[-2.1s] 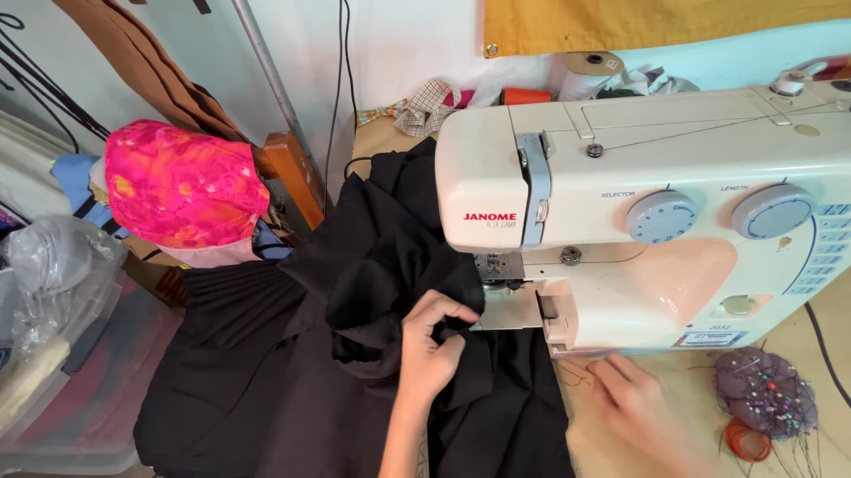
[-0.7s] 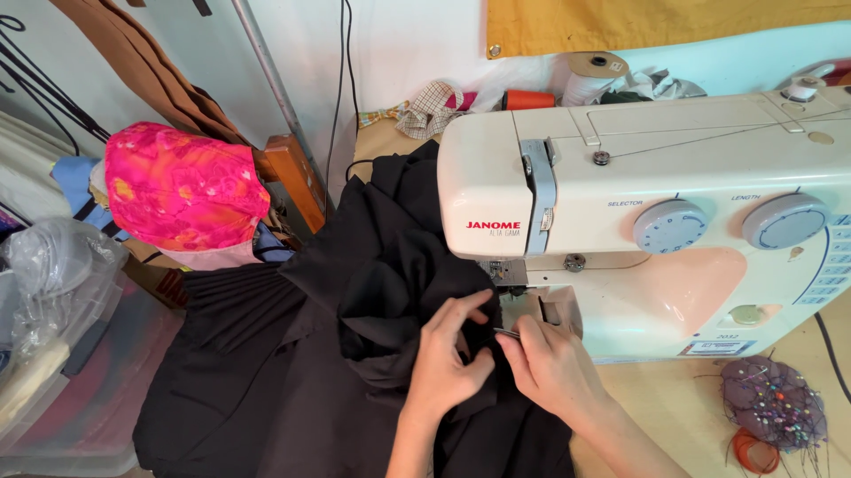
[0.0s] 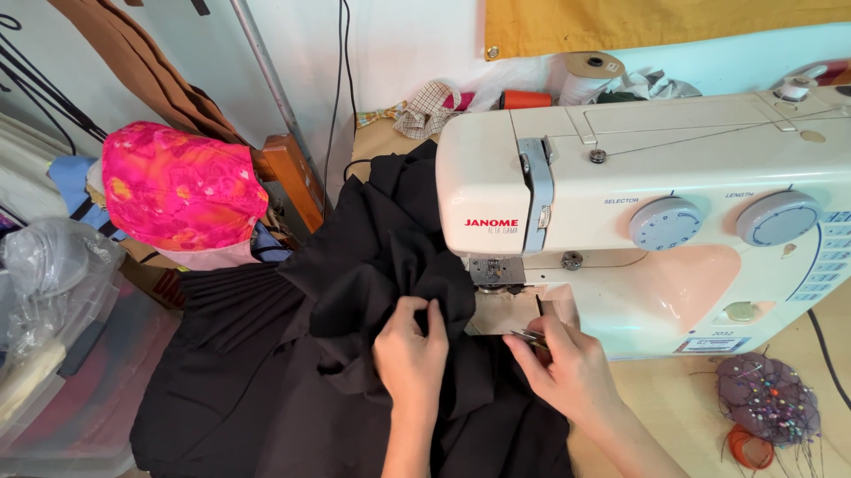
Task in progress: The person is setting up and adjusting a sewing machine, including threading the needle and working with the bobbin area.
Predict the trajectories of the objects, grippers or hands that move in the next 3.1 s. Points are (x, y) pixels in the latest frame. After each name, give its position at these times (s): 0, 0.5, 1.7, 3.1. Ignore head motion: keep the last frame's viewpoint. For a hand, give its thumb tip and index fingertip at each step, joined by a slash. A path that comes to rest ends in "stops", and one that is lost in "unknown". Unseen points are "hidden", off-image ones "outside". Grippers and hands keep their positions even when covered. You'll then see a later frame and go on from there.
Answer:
green thread snips: (535, 341) (548, 336) (542, 344) (522, 357)
left hand: (430, 306)/(429, 317) (414, 335)/(436, 326) (432, 327)/(462, 302) (479, 326)/(474, 338)
right hand: (510, 341)/(534, 336) (533, 340)/(540, 326) (519, 337)/(519, 337) (508, 341)/(511, 347)

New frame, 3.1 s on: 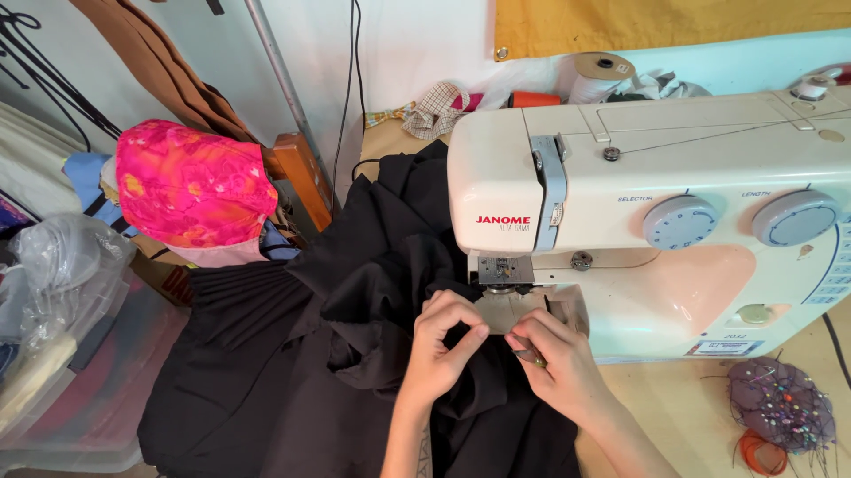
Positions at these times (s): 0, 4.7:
green thread snips: (531, 356) (720, 352)
left hand: (488, 324)/(482, 336) (424, 304)/(432, 319)
right hand: (516, 340)/(520, 346) (719, 310)/(704, 306)

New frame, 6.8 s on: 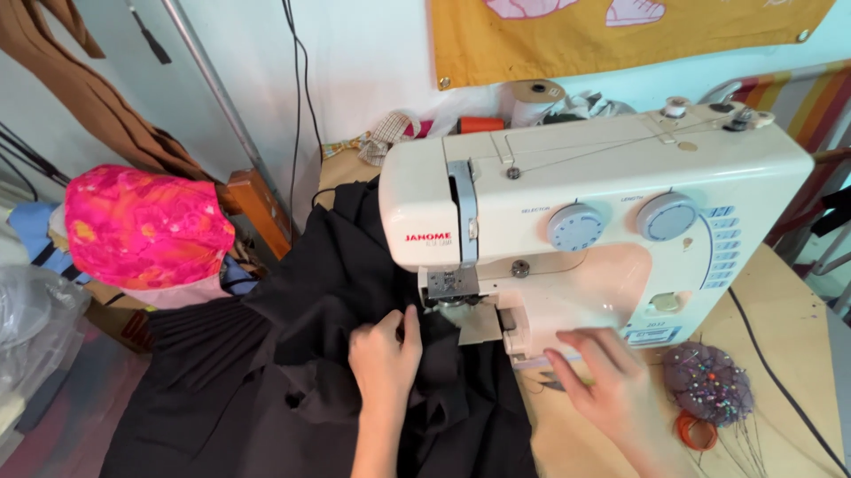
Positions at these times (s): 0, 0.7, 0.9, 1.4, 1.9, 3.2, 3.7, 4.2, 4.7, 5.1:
black pleated garment: (319, 361) (318, 331) stops
left hand: (408, 314)/(403, 345) (404, 308)/(392, 330) stops
right hand: (553, 350)/(562, 339) (548, 192)/(537, 181) (549, 190)/(534, 169) (544, 205)/(527, 160) (555, 204)/(547, 162) (555, 208)/(548, 165) (558, 207)/(550, 163) stops

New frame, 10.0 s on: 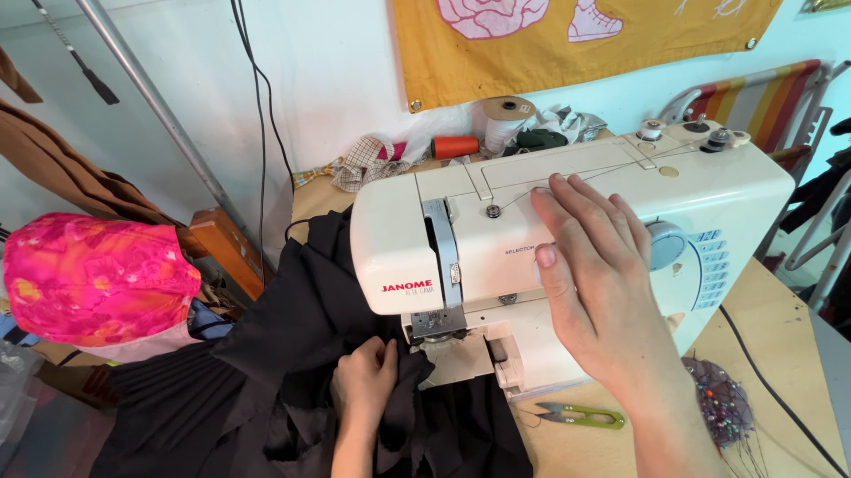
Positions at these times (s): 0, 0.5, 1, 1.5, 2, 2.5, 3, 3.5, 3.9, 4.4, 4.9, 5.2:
left hand: (391, 344)/(379, 369) (391, 345)/(376, 370) (391, 345)/(378, 369) (391, 345)/(377, 370) (391, 345)/(377, 370) (391, 345)/(378, 370) (391, 345)/(378, 370) (387, 339)/(375, 363) (388, 332)/(363, 300) (433, 356)/(409, 308) (403, 374)/(399, 311) (393, 368)/(395, 310)
right hand: (551, 248)/(532, 201) (552, 247)/(532, 199) (553, 245)/(536, 221) (555, 246)/(537, 222) (557, 247)/(539, 223) stops

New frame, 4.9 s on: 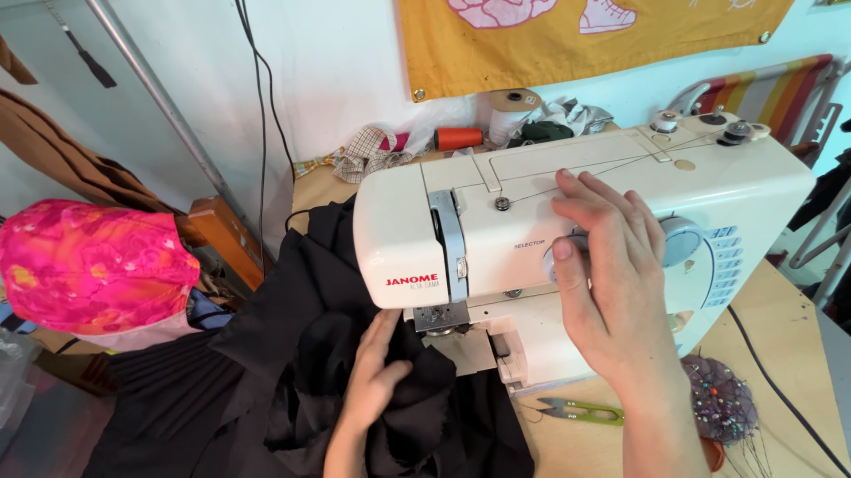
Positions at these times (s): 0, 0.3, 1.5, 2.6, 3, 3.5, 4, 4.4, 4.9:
left hand: (405, 367)/(402, 303) (394, 361)/(397, 302) (387, 355)/(402, 309) (389, 355)/(401, 310) (391, 355)/(401, 310) (392, 355)/(402, 311) (391, 356)/(401, 311) (429, 367)/(402, 308) (428, 376)/(401, 308)

